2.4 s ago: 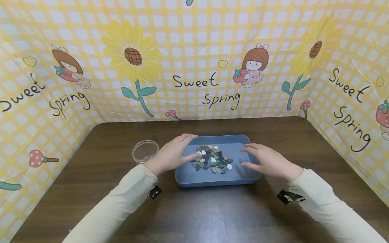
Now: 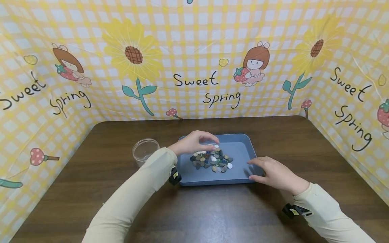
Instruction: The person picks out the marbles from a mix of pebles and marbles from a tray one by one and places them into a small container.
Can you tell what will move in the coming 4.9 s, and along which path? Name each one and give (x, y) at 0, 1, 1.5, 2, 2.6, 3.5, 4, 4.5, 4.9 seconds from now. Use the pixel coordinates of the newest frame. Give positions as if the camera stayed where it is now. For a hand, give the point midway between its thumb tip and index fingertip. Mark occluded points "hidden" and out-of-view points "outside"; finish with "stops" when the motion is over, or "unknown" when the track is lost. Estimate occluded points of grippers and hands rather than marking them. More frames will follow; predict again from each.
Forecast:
glass marble: hidden hidden (220, 152) (219, 153) (218, 153) (219, 151) (220, 147) (219, 142) (218, 140)

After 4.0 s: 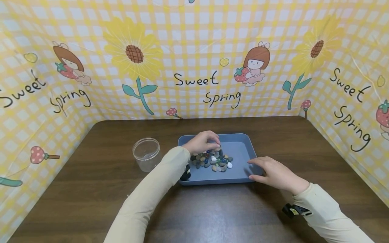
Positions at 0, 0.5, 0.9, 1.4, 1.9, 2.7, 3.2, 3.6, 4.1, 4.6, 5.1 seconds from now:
glass marble: (220, 146) (219, 142) (218, 139) (211, 137) (198, 131) (186, 131) (179, 131) (170, 131) (163, 131) (154, 134) (151, 138)
left hand: (212, 146) (213, 142) (212, 140) (203, 137) (192, 132) (179, 130) (172, 131) (164, 131) (156, 132) (147, 134) (145, 138)

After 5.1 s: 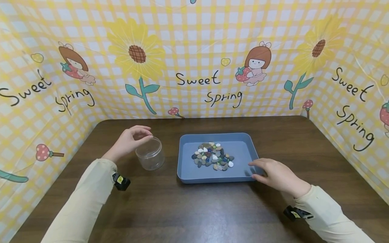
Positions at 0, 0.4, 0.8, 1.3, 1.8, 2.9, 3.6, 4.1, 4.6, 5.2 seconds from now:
left hand: (146, 136) (146, 140) (147, 142) (147, 143) (149, 138) (182, 133) (194, 132) (200, 136) (205, 139) (206, 149)

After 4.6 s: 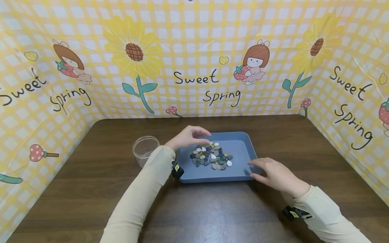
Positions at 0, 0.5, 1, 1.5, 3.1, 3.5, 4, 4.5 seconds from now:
glass marble: hidden hidden (210, 159) (209, 159) (209, 160) (210, 157) (211, 150) (211, 147)
left hand: (203, 139) (204, 149) (203, 155) (201, 158) (202, 159) (203, 154) (204, 150) (204, 146)

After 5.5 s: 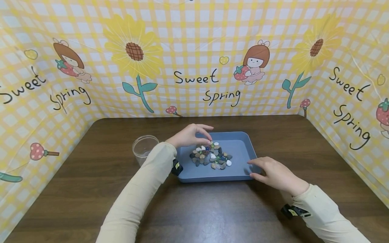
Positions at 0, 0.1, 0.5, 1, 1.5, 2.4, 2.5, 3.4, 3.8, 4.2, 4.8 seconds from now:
glass marble: (211, 142) (211, 142) (209, 142) (204, 141) (199, 139) (184, 138) (183, 138) (170, 137) (162, 138) (158, 139) (156, 141)
left hand: (204, 142) (204, 142) (202, 141) (197, 141) (192, 140) (178, 137) (177, 137) (163, 137) (156, 137) (152, 139) (150, 141)

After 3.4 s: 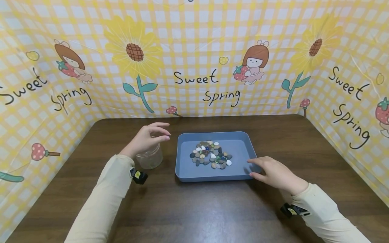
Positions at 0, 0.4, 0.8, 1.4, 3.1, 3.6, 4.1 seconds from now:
glass marble: (170, 137) (162, 138) (158, 139) (156, 141) hidden hidden hidden
left hand: (164, 137) (156, 137) (152, 139) (150, 141) (153, 140) (167, 138) (182, 134)

